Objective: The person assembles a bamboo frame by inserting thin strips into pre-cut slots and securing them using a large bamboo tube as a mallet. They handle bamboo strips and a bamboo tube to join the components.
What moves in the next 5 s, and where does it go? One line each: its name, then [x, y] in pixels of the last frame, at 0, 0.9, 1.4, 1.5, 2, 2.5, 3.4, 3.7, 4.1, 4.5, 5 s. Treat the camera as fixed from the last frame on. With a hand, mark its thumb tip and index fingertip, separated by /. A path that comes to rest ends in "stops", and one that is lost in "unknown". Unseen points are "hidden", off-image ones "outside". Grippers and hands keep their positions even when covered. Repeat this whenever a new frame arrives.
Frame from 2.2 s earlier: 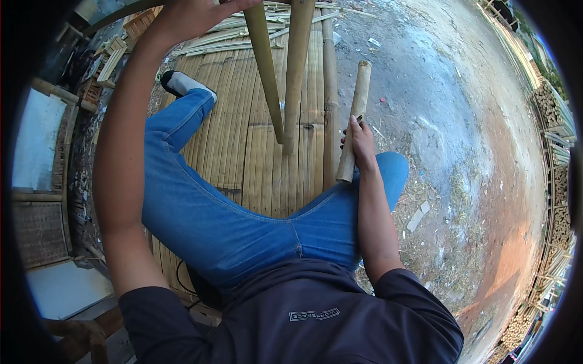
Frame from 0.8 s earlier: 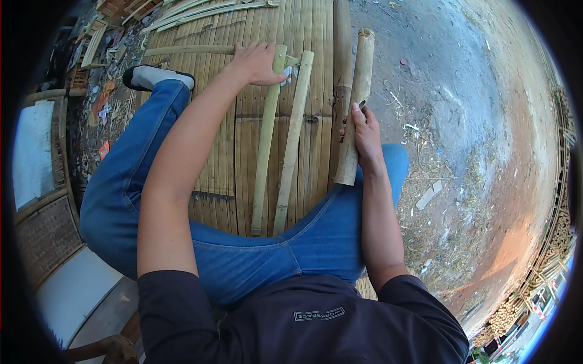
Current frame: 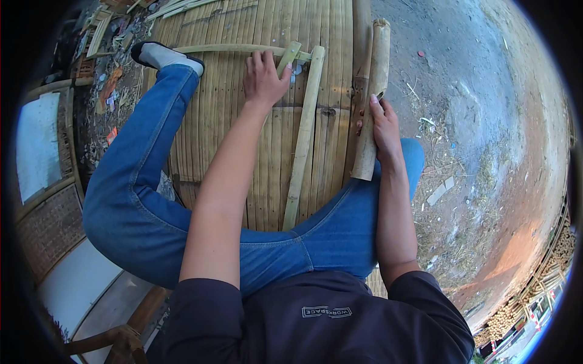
thick bamboo tube mallet: [374, 98] [372, 98] [357, 76] [359, 78] [364, 87] [364, 97] [344, 103] [321, 102] [303, 101] [231, 84] [249, 89]
frame of thin bamboo strips: [273, 86] [272, 92] [269, 93] [271, 92] [271, 98] [268, 99] [262, 101] [267, 100] [260, 113] [264, 117] [274, 101]
left hand: [290, 67]/[273, 57] [285, 77]/[273, 65] [291, 84]/[276, 65] stops
right hand: [372, 97]/[365, 100] [369, 95]/[363, 97] [349, 98]/[366, 70] [360, 99]/[368, 67] [372, 107]/[374, 77] [373, 116]/[375, 80] [329, 130]/[354, 94] [312, 127]/[339, 91] [284, 127]/[318, 94] [260, 125]/[286, 90] [263, 133]/[271, 102]

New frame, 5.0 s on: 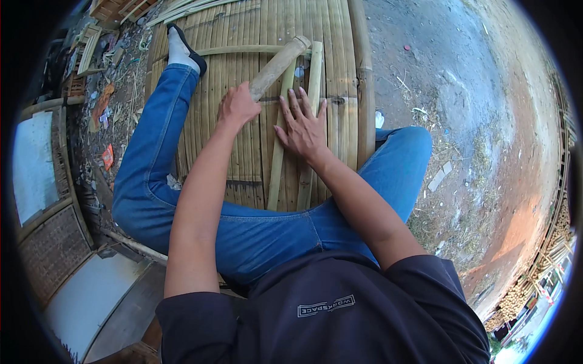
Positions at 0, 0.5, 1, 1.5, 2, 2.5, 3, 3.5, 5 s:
thick bamboo tube mallet: [259, 86] [269, 65] [265, 71] [259, 76] [247, 96] [232, 68] [246, 88] [261, 70] [274, 50]
left hand: [255, 101]/[248, 90] [270, 80]/[260, 69] [267, 84]/[258, 75] [258, 90]/[251, 81] [243, 107]/[234, 89] [246, 76]/[228, 63] [251, 92]/[233, 78] [271, 80]/[253, 66] [283, 59]/[263, 51]

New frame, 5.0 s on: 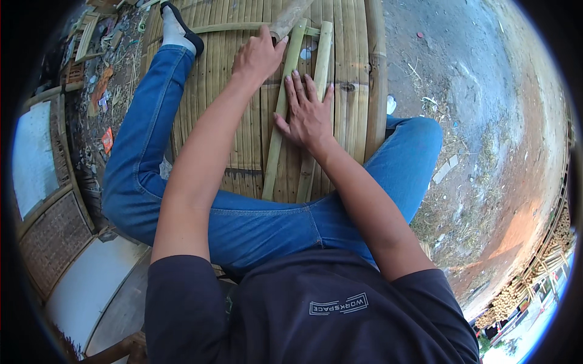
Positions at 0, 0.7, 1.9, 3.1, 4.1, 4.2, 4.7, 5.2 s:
thick bamboo tube mallet: [279, 29] [284, 12] [283, 33] hidden [260, 10] [249, 7] [283, 80] [373, 87]
frame of thin bamboo strips: [289, 73] [290, 73] [291, 71] [293, 71] [282, 76] [280, 79] [292, 99] [292, 99]
left hand: [289, 39]/[266, 30] [303, 8]/outside [289, 39]/[268, 28] [297, 5]/outside outside outside [288, 72]/[285, 80] [337, 85]/[328, 76]
right hand: [278, 113]/[290, 77] [277, 114]/[291, 77] [275, 116]/[290, 77] [274, 118]/[290, 78] [269, 119]/[289, 77] [271, 118]/[290, 76] [315, 89]/[313, 84] [362, 70]/[351, 76]

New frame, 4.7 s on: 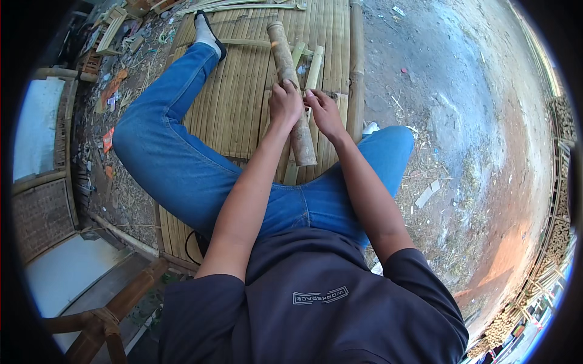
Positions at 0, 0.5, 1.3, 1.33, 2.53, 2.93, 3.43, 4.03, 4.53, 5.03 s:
thick bamboo tube mallet: [290, 89] [358, 102] [357, 100] [358, 100] [370, 95] [382, 94] [391, 99] [400, 79] [394, 87] [393, 98]
frame of thin bamboo strips: [301, 77] [301, 77] [296, 70] [297, 70] [348, 5] [327, 26] [309, 56] [320, 43] [319, 57] [321, 60]
left hand: [294, 83]/[291, 91] [330, 96]/[324, 91] [301, 77]/[291, 67] [298, 76]/[290, 66] [345, 9]/[349, 8] [318, 25]/[332, 25] [313, 59]/[318, 59] [336, 64]/[340, 68] [316, 47]/[310, 44] [335, 87]/[333, 78]
right hand: [313, 96]/[312, 96] [350, 88]/[342, 94] [354, 87]/[350, 93] [354, 87]/[349, 92] [365, 84]/[357, 86] [373, 85]/[367, 85] [382, 86]/[383, 86] [392, 87]/[387, 83] [385, 93]/[387, 93] [381, 98]/[377, 103]

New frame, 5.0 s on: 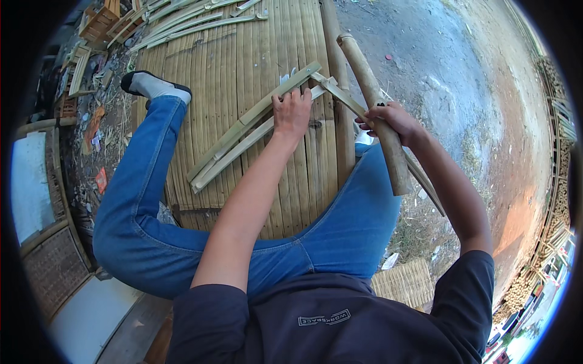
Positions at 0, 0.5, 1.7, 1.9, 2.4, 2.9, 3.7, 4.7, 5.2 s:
thick bamboo tube mallet: [380, 111] [403, 150] [342, 224] [412, 214] [443, 192] [397, 186] [293, 187] [305, 178] [306, 184]
frame of thin bamboo strips: [282, 100] [298, 110] [298, 134] [302, 138] [293, 173] [299, 163] [253, 192] [260, 155] [252, 155]
left hand: [310, 103]/[306, 93] [305, 113]/[314, 100] [301, 159]/[300, 150] [310, 154]/[307, 147] [302, 171]/[300, 165] [310, 161]/[308, 156] [308, 179]/[313, 163] [309, 183]/[318, 162] [306, 169]/[312, 140]
right hand: [366, 114]/[362, 118] [394, 119]/[384, 135] [363, 187]/[332, 185] [432, 184]/[406, 170] [428, 188]/[426, 180] [386, 200]/[398, 173] [300, 242]/[276, 188] [286, 222]/[275, 166] [281, 228]/[278, 156]

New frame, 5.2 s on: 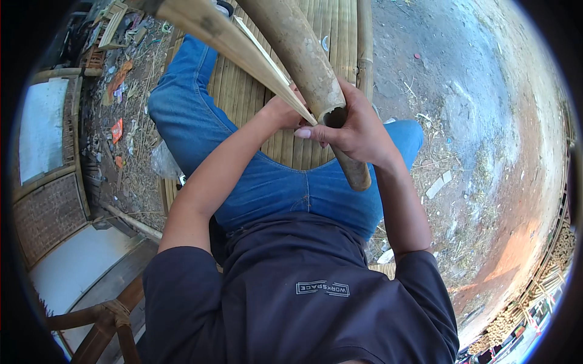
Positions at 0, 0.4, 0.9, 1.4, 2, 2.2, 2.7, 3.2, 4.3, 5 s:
thick bamboo tube mallet: [326, 102] [314, 92] [319, 70] [391, 109] [422, 104] [426, 100] [387, 87] [335, 77] [339, 83] [337, 88]
frame of thin bamboo strips: [281, 84] [273, 77] [284, 56] [299, 71] [284, 72] [277, 77] [282, 67] [309, 49] [314, 57] [306, 64]
left hand: [325, 115]/[334, 92] [313, 107]/[317, 85] [305, 72]/[297, 52] [284, 34]/[285, 70] [206, 51]/[206, 70] [184, 72]/[189, 87] [153, 75]/[210, 64] outside/[272, 4] outside outside
right hand: [296, 136]/[305, 77] [284, 121]/[296, 75] [287, 91]/[299, 57] [376, 119]/[388, 93] [413, 100]/[417, 78] [423, 98]/[420, 77] [370, 90]/[386, 68] [328, 88]/[341, 63] [336, 97]/[353, 71] [331, 102]/[351, 73]

